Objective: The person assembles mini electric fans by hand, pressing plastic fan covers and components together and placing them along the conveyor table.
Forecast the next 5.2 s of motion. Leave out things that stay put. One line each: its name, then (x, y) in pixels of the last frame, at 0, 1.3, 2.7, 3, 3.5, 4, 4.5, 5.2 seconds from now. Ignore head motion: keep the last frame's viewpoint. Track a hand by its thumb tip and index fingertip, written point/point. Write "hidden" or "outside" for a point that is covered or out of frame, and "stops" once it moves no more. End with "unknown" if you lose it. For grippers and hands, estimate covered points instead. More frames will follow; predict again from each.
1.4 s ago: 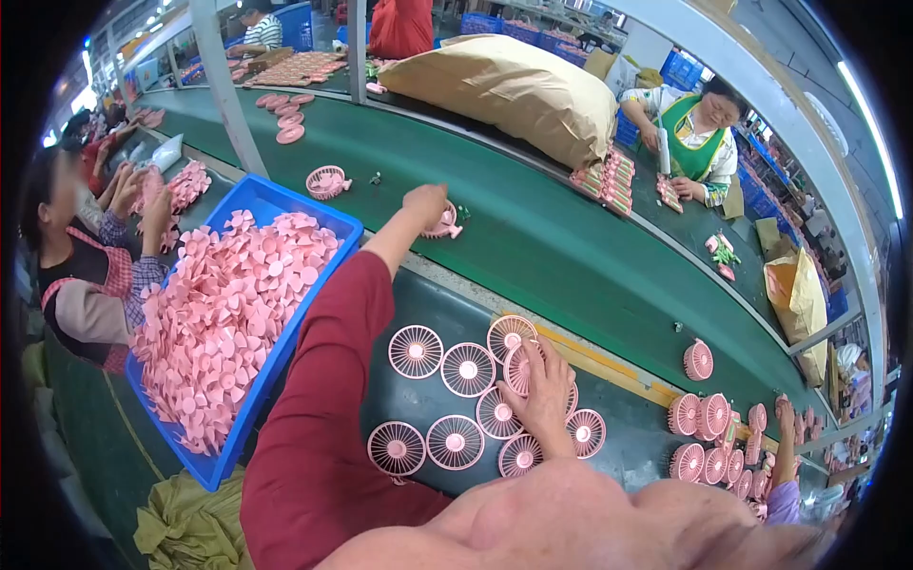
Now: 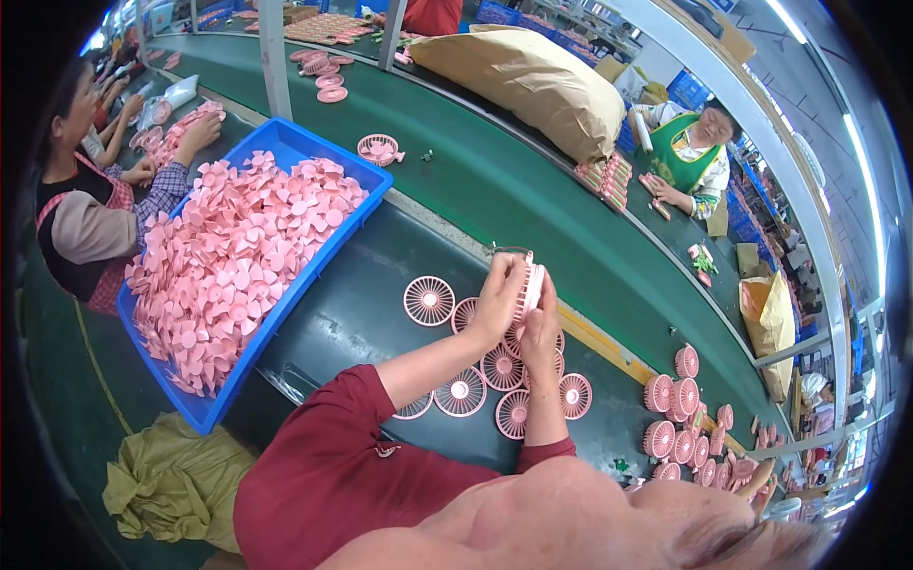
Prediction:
pink fan body with blades: (524, 289) (560, 282) (672, 362) stops
pink fan body with blades: (378, 151) (378, 151) (543, 279) (544, 305) (572, 288) (603, 286) (666, 325) (666, 325)
round pink fan cover: (536, 289) (568, 282) (675, 361) stops
round pink fan cover: (523, 297) (523, 297) (551, 293) (558, 294) (563, 286) (601, 285) (669, 324) (669, 324)
round pink fan cover: (409, 399) (409, 399) (409, 399) (409, 399) (409, 399) (409, 399) (409, 399) (392, 390)
left hand: (515, 264)/(523, 266) (534, 297)/(531, 281) (495, 232)/(528, 246) (510, 251)/(530, 262) (515, 264)/(521, 253) (535, 292)/(532, 269) (539, 293)/(544, 274) (423, 433)/(458, 398)
right hand: (537, 312)/(539, 271) (572, 272)/(568, 260) (530, 286)/(531, 274) (529, 284)/(562, 259) (519, 289)/(532, 254) (559, 276)/(594, 261) (548, 393)/(579, 373) (545, 391)/(580, 367)

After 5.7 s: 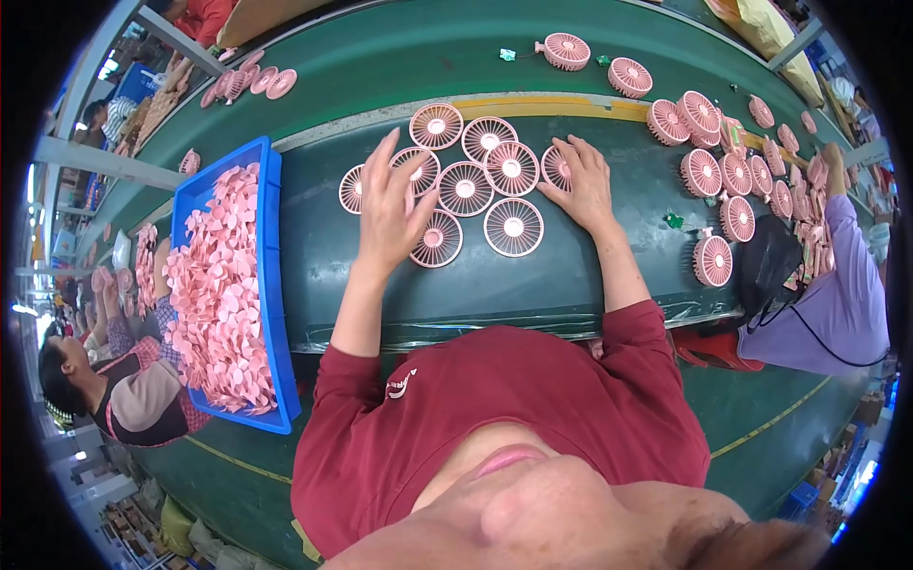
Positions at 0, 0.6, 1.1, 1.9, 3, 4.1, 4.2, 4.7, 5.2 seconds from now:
pink fan body with blades: (230, 84) (230, 84) (230, 84) (230, 84) (230, 84) (230, 84) (230, 84) (304, 35) (190, 149)
round pink fan cover: (559, 167) (559, 167) (551, 150) (523, 91) (507, 104) (498, 82) (490, 79) (495, 80) (534, 76)
round pink fan cover: (399, 197) (427, 181) stops
left hand: (434, 194)/(424, 155) (474, 265)/(476, 207) (465, 256)/(476, 212) (460, 241)/(466, 218) (468, 237)/(472, 214) (366, 48)/(350, 39) (339, 48)/(315, 43) (351, 36)/(319, 33) (297, 84)/(325, 59)
right hand: (542, 186)/(556, 142) (547, 190)/(560, 145) (549, 188)/(563, 143) (538, 128)/(547, 90) (549, 127)/(553, 89) (549, 134)/(556, 93) (543, 135)/(548, 94) (554, 135)/(559, 93) (624, 67)/(590, 62)

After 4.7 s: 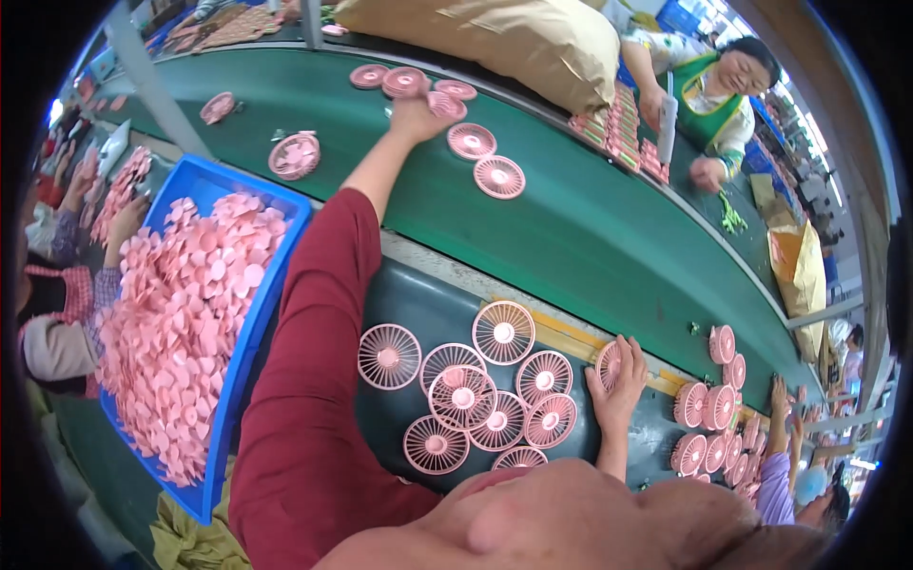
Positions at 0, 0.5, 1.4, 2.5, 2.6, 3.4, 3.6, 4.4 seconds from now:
pink fan body with blades: (432, 104) (321, 284) (420, 288) (625, 267) (631, 269) (704, 326) stops
round pink fan cover: (611, 366) (662, 321) (510, 242) (632, 261) (638, 264) (707, 325) stops
round pink fan cover: (456, 88) (456, 88) (456, 88) (456, 88) (456, 88) (523, 132) (455, 174) (430, 304)
round pink fan cover: hidden (359, 155) (359, 155) (359, 155) (359, 155) (521, 148) (468, 197) (471, 311)
round pink fan cover: (405, 83) (405, 83) (405, 83) (405, 83) (405, 83) (405, 83) (405, 83) (510, 116)
left hand: (459, 119)/(428, 87) (383, 172)/(437, 164) (439, 204)/(485, 209) (420, 236)/(417, 223) (416, 234)/(413, 222) (403, 235)/(403, 221) (396, 239)/(400, 218) (412, 247)/(408, 231)
right hand: (590, 372)/(622, 339) (690, 342)/(664, 316) (428, 294)/(430, 220) (597, 240)/(618, 221) (602, 233)/(624, 211) (511, 156)/(526, 136) (490, 207)/(501, 185) (495, 126)/(514, 107)

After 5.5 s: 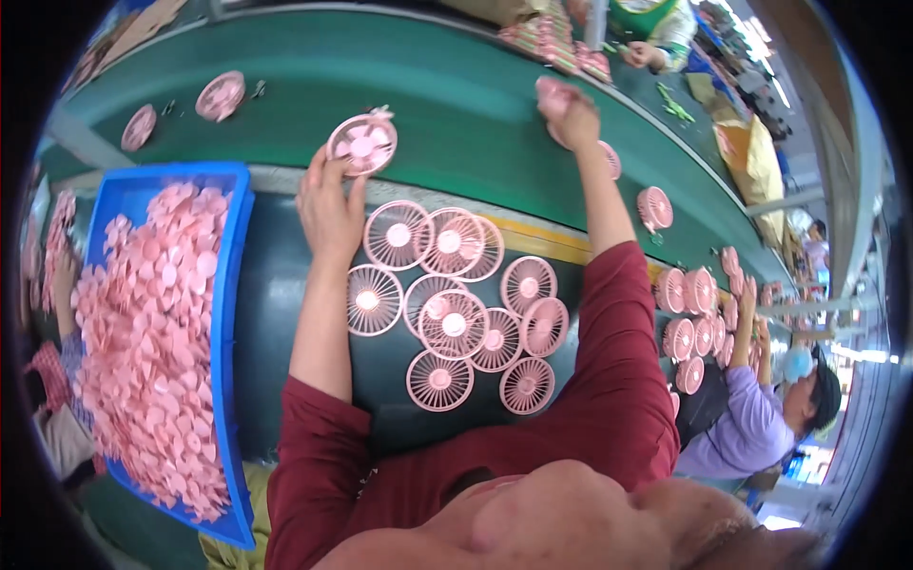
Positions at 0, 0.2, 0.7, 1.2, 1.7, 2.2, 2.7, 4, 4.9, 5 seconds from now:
pink fan body with blades: (362, 144) (346, 155) (350, 150) (356, 146) (346, 194) (355, 213) (482, 246) (576, 192) (662, 269) (662, 269)
pink fan body with blades: (220, 95) (220, 95) (220, 95) (220, 95) (220, 95) (220, 95) (220, 95) (326, 98) (337, 160) (343, 185)
round pink fan cover: (556, 104) (548, 115) (609, 143) (558, 203) (489, 290) (477, 306) (477, 306) (477, 306) (517, 296) (516, 294)
round pink fan cover: (553, 95) (569, 114) (643, 153) (622, 240) (556, 372) (526, 339) (515, 310) (590, 199) (665, 266) (665, 266)
round pink fan cover: (561, 128) (565, 128) (623, 156) (579, 230) (503, 312) stops
round pink fan cover: (608, 160) (608, 160) (607, 156) (555, 221) (488, 294) (506, 292) stops
left hand: (357, 180)/(346, 167) (342, 184)/(330, 176) (336, 176)/(325, 167) (337, 171)/(326, 167) (332, 215)/(325, 205) (328, 192)/(321, 188) (464, 196)/(493, 199) (348, 114)/(348, 88) (323, 158)/(340, 146) (336, 175)/(356, 158)
right hand: (532, 108)/(555, 86) (530, 131)/(557, 108) (578, 156)/(617, 138) (528, 227)/(551, 183) (482, 315)/(485, 264) (510, 235)/(503, 233) (521, 236)/(528, 197) (531, 208)/(554, 177) (474, 291)/(471, 260) (479, 279)/(473, 249)

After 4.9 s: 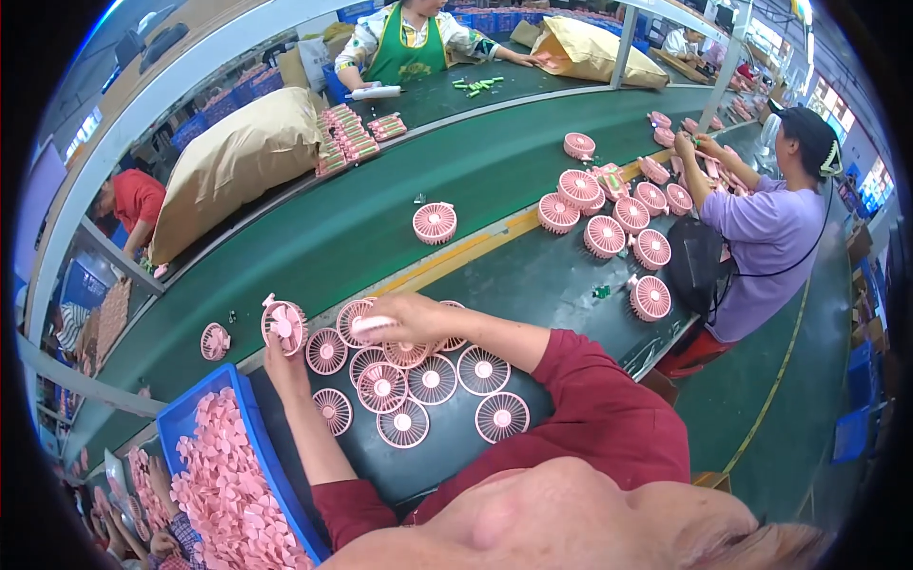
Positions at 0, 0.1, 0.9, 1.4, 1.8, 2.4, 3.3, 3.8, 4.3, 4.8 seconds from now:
pink fan body with blades: (284, 326) (293, 339) (336, 376) (305, 429) (351, 279) (435, 223) stops
pink fan body with blades: (214, 341) (214, 341) (214, 341) (214, 341) (214, 341) (252, 318) (285, 400) (312, 406) (307, 415) (283, 411)
round pink fan cover: (375, 326) (362, 327) (342, 368) (317, 402) (358, 270) (434, 220) stops
round pink fan cover: (407, 346) (407, 346) (407, 346) (407, 346) (407, 346) (348, 335) (348, 341) (327, 373) (318, 398) (290, 397)
left hand: (266, 331)/(274, 318) (274, 335)/(282, 318) (309, 374)/(313, 351) (327, 360)/(329, 352) (321, 318)/(316, 311) (262, 306)/(255, 298) (290, 383)/(291, 373) (308, 372)/(313, 352) (310, 372)/(314, 350) (301, 383)/(286, 361)
right hand: (370, 342)/(360, 326) (360, 334)/(351, 320) (340, 393)/(313, 339) (353, 361)/(328, 334) (377, 256)/(373, 231) (379, 350)/(353, 324) (358, 320)/(359, 313) (340, 339)/(322, 325) (343, 401)/(302, 354) (324, 393)/(294, 347)

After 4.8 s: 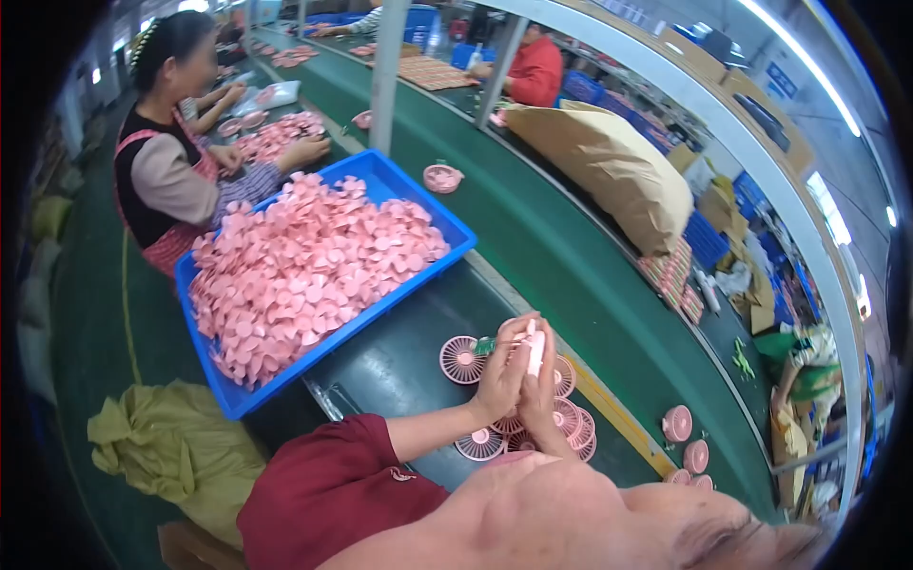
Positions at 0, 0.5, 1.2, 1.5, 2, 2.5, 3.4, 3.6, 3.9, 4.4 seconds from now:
pink fan body with blades: (531, 352) (594, 337) (652, 394) stops
pink fan body with blades: (442, 178) (442, 178) (472, 197) (482, 207) (562, 250) (543, 325) (578, 326) (592, 346) (628, 340) (628, 340)
round pink fan cover: (520, 337) (520, 337) (520, 337) (526, 346) (585, 334) (558, 332) (589, 328) (598, 347) (630, 340) (630, 340)
round pink fan cover: (538, 352) (599, 337) (654, 393) stops
left hand: (516, 340)/(526, 316) (546, 372)/(554, 359) (466, 190)/(457, 175) (459, 203)/(455, 194) (543, 243)/(544, 247) (547, 299)/(567, 310) (573, 350)/(570, 331) (556, 381)/(561, 368) (551, 383)/(560, 370) (546, 388)/(566, 362)
right hand: (522, 370)/(542, 321) (584, 332)/(598, 318) (504, 380)/(518, 346) (506, 378)/(522, 355) (586, 338)/(585, 337) (565, 338)/(582, 305) (604, 336)/(621, 319) (602, 361)/(617, 345) (587, 373)/(591, 365) (581, 373)/(583, 365)

